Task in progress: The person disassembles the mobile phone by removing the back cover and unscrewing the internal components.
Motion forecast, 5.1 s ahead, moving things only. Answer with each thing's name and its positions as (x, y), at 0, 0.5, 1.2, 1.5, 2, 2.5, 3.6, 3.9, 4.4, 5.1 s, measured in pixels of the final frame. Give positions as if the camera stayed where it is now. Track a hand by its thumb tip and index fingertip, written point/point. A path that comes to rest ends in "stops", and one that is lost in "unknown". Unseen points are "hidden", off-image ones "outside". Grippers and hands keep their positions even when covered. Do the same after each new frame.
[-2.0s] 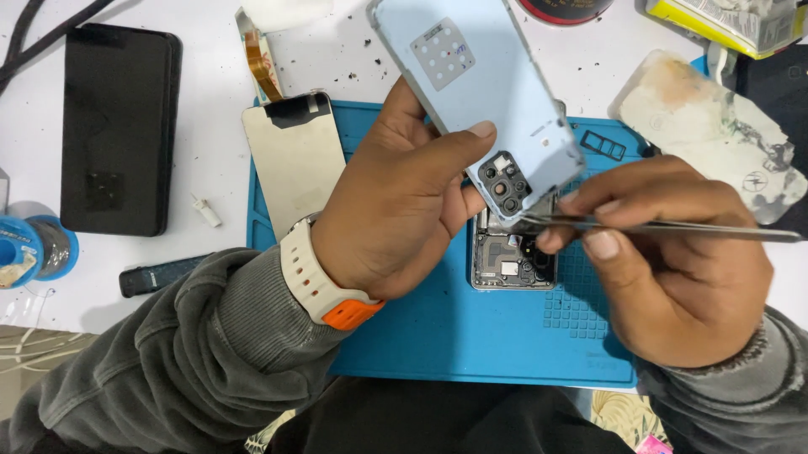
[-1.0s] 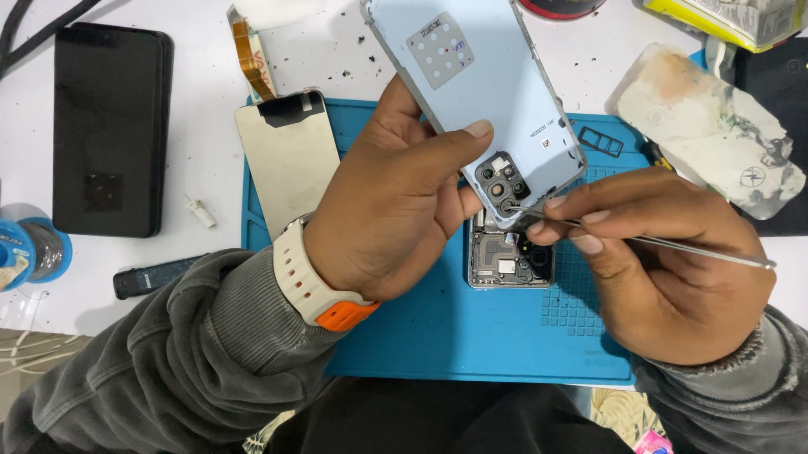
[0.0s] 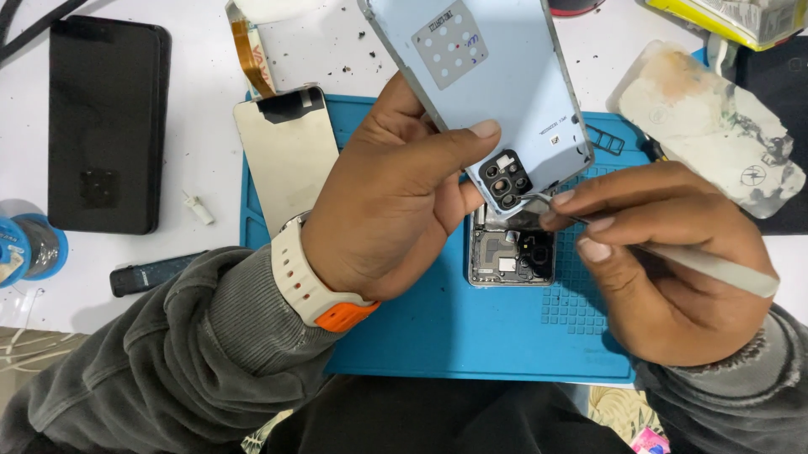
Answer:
light blue phone back cover: (477, 86) (474, 85) (475, 87) (477, 87) (468, 86) (463, 82) (471, 86) (401, 62) (389, 77) (382, 78)
metal tweezers: (648, 245) (633, 250) (635, 249) (633, 250) (596, 290) (591, 283) (675, 168) (686, 152) (648, 166) (598, 179)
opened phone body with exposed battery: (510, 206) (510, 206) (510, 206) (510, 206) (510, 206) (510, 206) (510, 206) (510, 206) (510, 206) (516, 185)
left hand: (488, 130)/(489, 73) (488, 132)/(487, 74) (489, 131)/(489, 76) (490, 134)/(491, 72) (481, 123)/(474, 57) (481, 123)/(469, 53) (477, 111)/(453, 41) (397, 42)/outside (414, 52)/(380, 88) (478, 174)/(486, 84)
right hand: (595, 243)/(594, 228) (584, 250)/(586, 229) (583, 253)/(581, 226) (585, 248)/(583, 222) (557, 284)/(567, 265) (549, 275)/(568, 262) (638, 159)/(631, 140) (643, 142)/(648, 124) (610, 154)/(599, 160) (548, 204)/(543, 157)

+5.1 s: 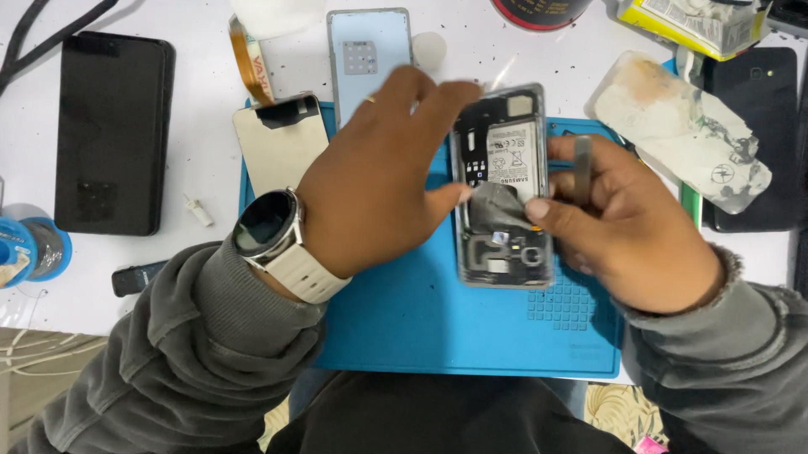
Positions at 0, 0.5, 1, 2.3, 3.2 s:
light blue phone back cover: (372, 93) (372, 93) (372, 93) (405, 109) (405, 186)
metal tweezers: (582, 183) (670, 117) (593, 152) (697, 112) hidden
opened phone body with exposed battery: (502, 187) (569, 179) (522, 241) (522, 253) (522, 253)
black and yellow screwdriver: (648, 173) (648, 173) (648, 173) (648, 173) (697, 122)
left hand: (470, 180)/(474, 96) (466, 124)/(481, 137) (494, 211)/(471, 178) (398, 149)/(426, 70) (354, 185)/(394, 208)
right hand: (535, 208)/(530, 163) (661, 143)/(608, 139) (555, 180)/(540, 154) (634, 176)/(677, 166) (686, 135)/(705, 111)

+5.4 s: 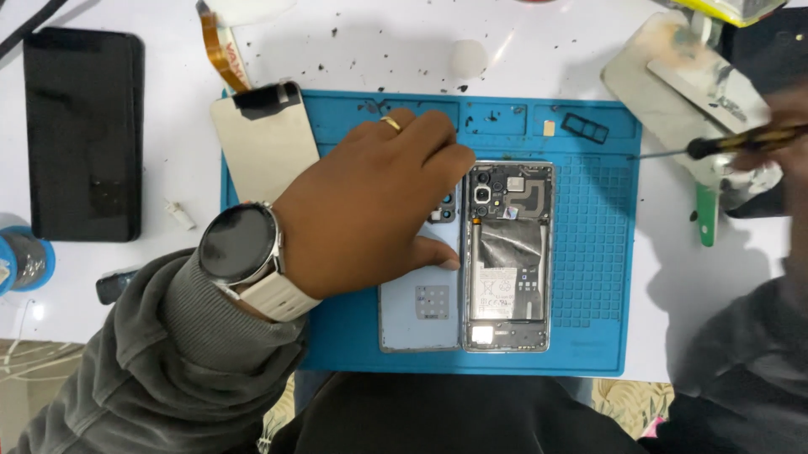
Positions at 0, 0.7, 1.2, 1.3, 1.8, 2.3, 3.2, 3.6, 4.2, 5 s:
black and yellow screwdriver: (747, 141) (651, 197) (647, 209) (650, 211) (645, 221) (641, 227) (637, 221) (636, 216) (638, 219) (629, 216)
left hand: (449, 264)/(460, 174) (451, 265)/(467, 170) (449, 264)/(465, 171) (449, 262)/(465, 170) (451, 261)/(467, 165) (447, 260)/(467, 163) (443, 257)/(470, 158) (446, 257)/(469, 162) (446, 257)/(467, 161) (489, 287)/(522, 210)
right hand: (743, 131)/(713, 153) (642, 226)/(693, 133) (621, 231)/(608, 188) (635, 226)/(646, 156) (615, 257)/(641, 209) (613, 266)/(622, 231) (589, 249)/(623, 196) (601, 252)/(626, 186) (607, 230)/(624, 196) (604, 252)/(614, 192)

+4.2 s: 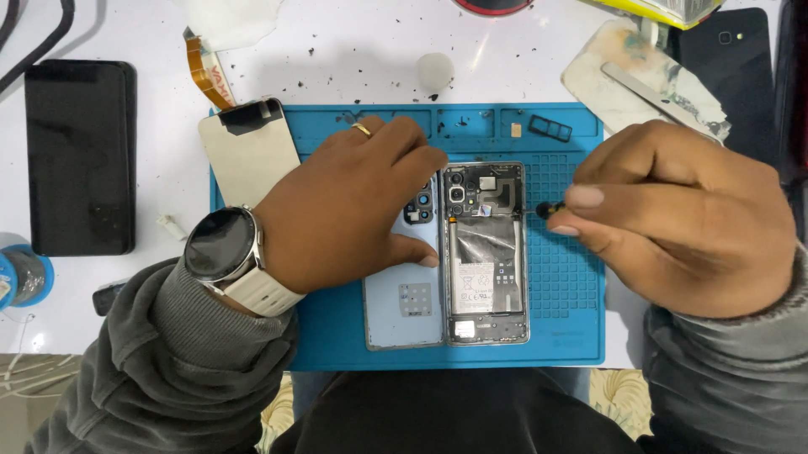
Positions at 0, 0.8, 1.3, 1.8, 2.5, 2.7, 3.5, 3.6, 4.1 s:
black and yellow screwdriver: (591, 212) (584, 209) (583, 207) (579, 205) (583, 202) (586, 193) (580, 199) (585, 196) (593, 192)
left hand: (426, 260)/(439, 168) (467, 287)/(493, 211) (478, 294)/(506, 217) (493, 290)/(506, 212) (490, 282)/(500, 216) (487, 282)/(502, 216) (491, 267)/(506, 213) stops
right hand: (567, 224)/(574, 190) (567, 246)/(565, 187) (572, 244)/(564, 185) (552, 249)/(548, 189) (571, 215)/(562, 174) (566, 232)/(577, 161) (589, 210)/(560, 175) (575, 227)/(573, 170) (591, 227)/(606, 154)

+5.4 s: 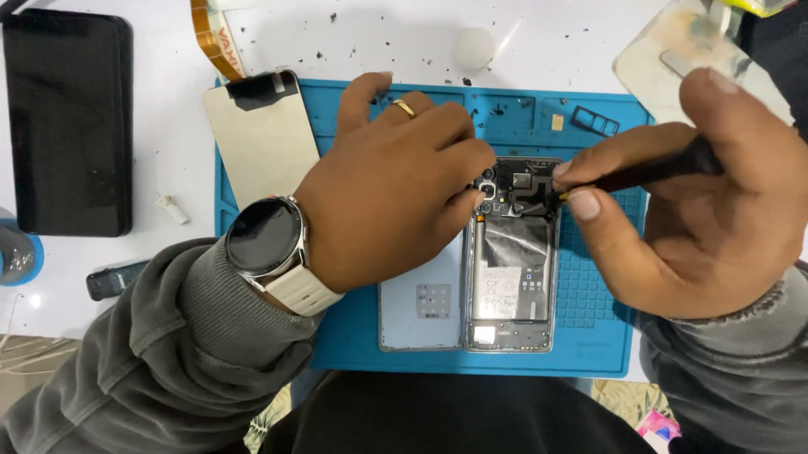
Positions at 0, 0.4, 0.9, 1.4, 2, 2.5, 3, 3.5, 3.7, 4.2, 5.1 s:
black and yellow screwdriver: (625, 178) (622, 197) (596, 231) (595, 223) (602, 208) (594, 220) (604, 222) (613, 208) (599, 228) (636, 194) (587, 208)
right hand: (595, 220)/(702, 107) (591, 233)/(685, 132) (572, 292)/(597, 239) (588, 273)/(614, 224) (603, 237)/(629, 163) (585, 265)/(602, 209) (591, 254)/(647, 202) (610, 238)/(631, 159) (583, 261)/(643, 206) (633, 218)/(767, 83) (595, 237)/(644, 158)

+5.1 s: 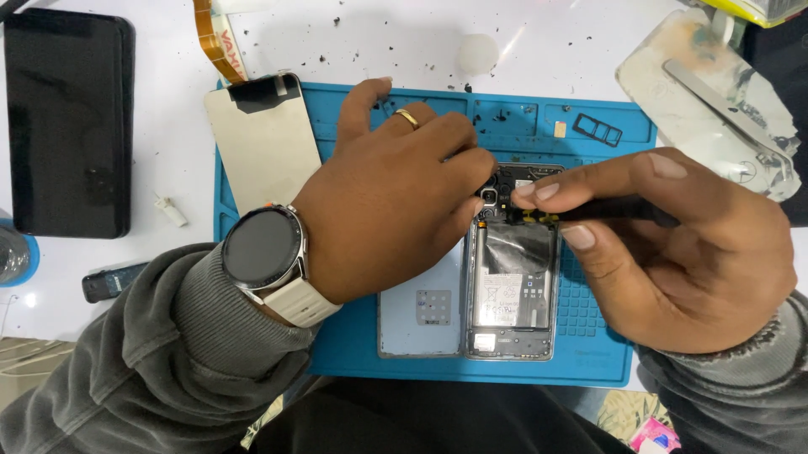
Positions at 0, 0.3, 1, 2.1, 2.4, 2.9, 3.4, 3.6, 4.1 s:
black and yellow screwdriver: (587, 212) (560, 238) (558, 223) (582, 214) (581, 213) (576, 225) (699, 130) (694, 124) (705, 114)
right hand: (595, 241)/(646, 163) (545, 268)/(590, 229) (557, 257)/(595, 216) (578, 243)/(633, 179) (578, 243)/(639, 172) (555, 258)/(642, 187) (669, 137)/(668, 112) (669, 125)/(702, 83) (683, 109)/(691, 93)

